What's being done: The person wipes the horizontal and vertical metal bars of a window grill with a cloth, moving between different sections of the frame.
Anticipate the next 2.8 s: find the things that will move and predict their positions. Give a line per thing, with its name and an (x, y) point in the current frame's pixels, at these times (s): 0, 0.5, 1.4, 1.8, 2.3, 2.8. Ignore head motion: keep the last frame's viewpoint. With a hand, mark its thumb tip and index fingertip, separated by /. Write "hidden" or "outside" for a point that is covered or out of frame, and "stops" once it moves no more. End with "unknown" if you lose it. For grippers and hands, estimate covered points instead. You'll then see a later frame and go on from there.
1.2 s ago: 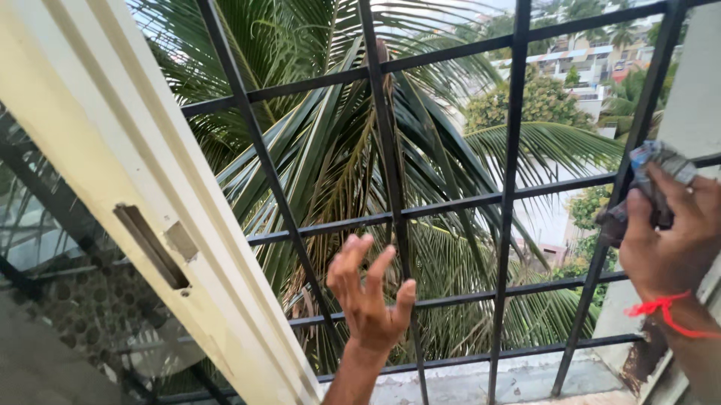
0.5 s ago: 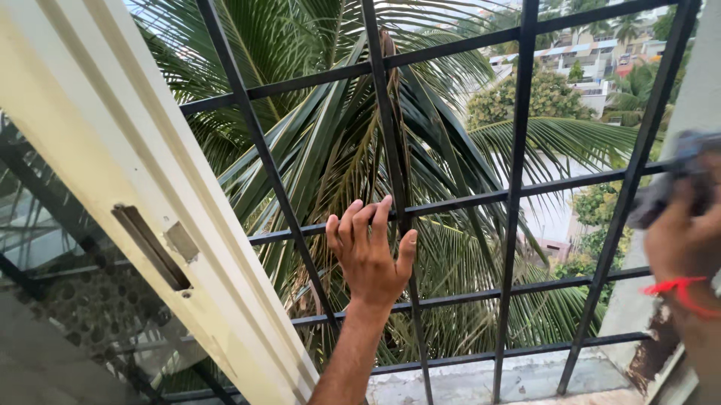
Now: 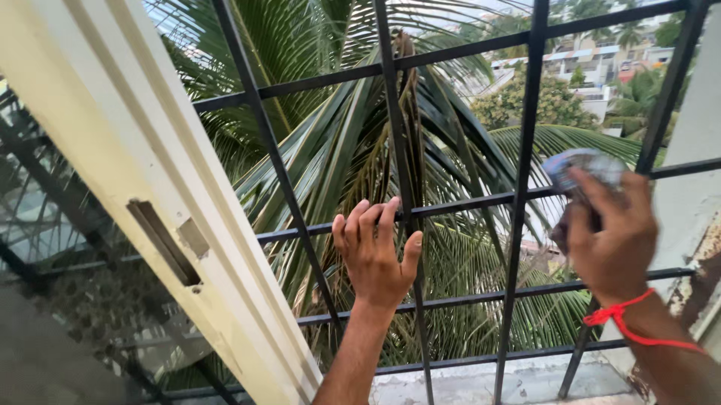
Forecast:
checkered cleaning cloth: (584, 189) (546, 204) (455, 206) (414, 242) (373, 321) (403, 308)
left hand: (418, 230)/(394, 201) (420, 229)/(395, 200) (422, 250)/(384, 196) (415, 268)/(386, 239) (380, 326)/(349, 307) (399, 323)/(397, 310)
right hand: (582, 202)/(583, 177) (552, 215)/(559, 187) (451, 225)/(445, 188) (423, 285)/(421, 235) (405, 355)/(387, 301) (492, 289)/(516, 255)

